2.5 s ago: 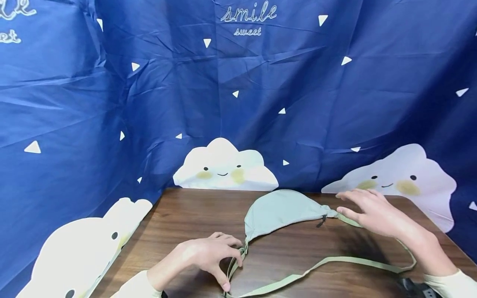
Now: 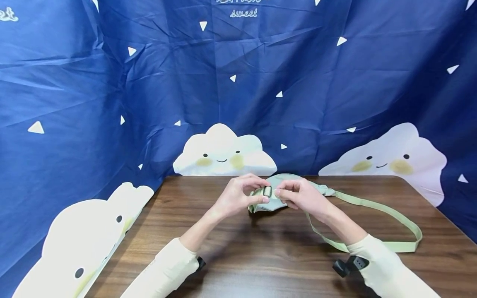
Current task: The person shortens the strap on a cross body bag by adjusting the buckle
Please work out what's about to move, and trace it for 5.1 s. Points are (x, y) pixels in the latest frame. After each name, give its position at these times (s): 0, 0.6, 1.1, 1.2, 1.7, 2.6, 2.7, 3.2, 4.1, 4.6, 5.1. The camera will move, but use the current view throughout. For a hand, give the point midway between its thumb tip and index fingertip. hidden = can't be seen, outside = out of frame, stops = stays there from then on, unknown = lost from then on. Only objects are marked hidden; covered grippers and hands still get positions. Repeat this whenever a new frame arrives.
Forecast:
right hand: (281, 195) (276, 193) (280, 195) (279, 195) (277, 193) (278, 196) (280, 195) (282, 196) (279, 198) (299, 178) (300, 179)

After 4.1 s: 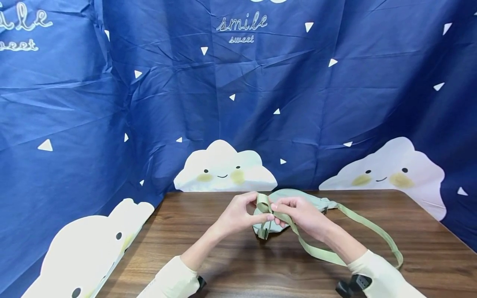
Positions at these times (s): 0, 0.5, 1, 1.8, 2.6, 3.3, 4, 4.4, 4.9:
left hand: (276, 212) (275, 210) (272, 207) (274, 201) (275, 201) (276, 202) (274, 201) (277, 206) (279, 212)
right hand: (278, 210) (297, 190) (298, 191) (286, 207) stops

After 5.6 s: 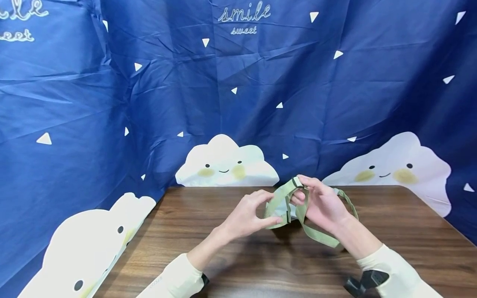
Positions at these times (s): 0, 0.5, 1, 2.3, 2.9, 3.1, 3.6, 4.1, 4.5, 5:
light green crossbody bag: (294, 206) (292, 206) (288, 203) (290, 203) (289, 202) stops
left hand: (286, 212) (278, 218) (281, 203) (279, 201) (277, 202) (278, 203) (279, 206) (275, 200) stops
right hand: (307, 185) (315, 182) (285, 204) (281, 207) (281, 207) (281, 208) (280, 208) (282, 205) (281, 206) (281, 209)

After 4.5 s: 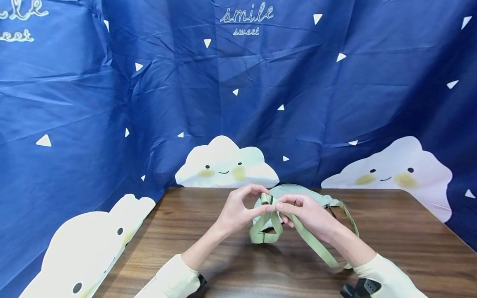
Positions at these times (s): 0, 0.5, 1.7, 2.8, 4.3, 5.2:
left hand: (275, 201) (278, 201) (282, 214) (282, 206) (281, 208) (278, 205)
right hand: (282, 210) (282, 213) (283, 213) (286, 209) (286, 213) (292, 209)

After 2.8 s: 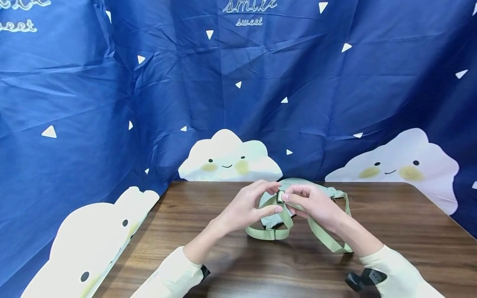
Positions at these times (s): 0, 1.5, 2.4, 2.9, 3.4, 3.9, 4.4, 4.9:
left hand: (286, 199) (285, 200) (282, 197) (286, 205) (285, 205) (288, 211) (268, 219) (278, 204)
right hand: (290, 202) (290, 205) (296, 202) (291, 206) (302, 195) (318, 183) (355, 167) (316, 179)

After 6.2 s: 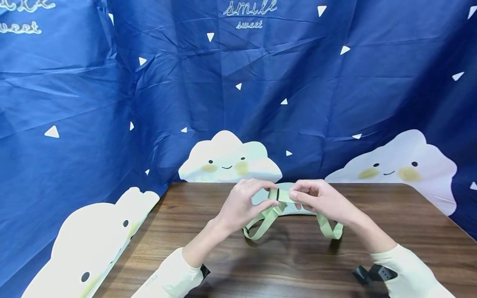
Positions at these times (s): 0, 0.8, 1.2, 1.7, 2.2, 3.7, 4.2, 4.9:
left hand: (284, 198) (284, 198) (284, 198) (288, 203) (286, 197) (274, 197) (285, 197) (289, 204)
right hand: (296, 198) (302, 198) (298, 200) (292, 206) (302, 196) (308, 182) (293, 202) (295, 205)

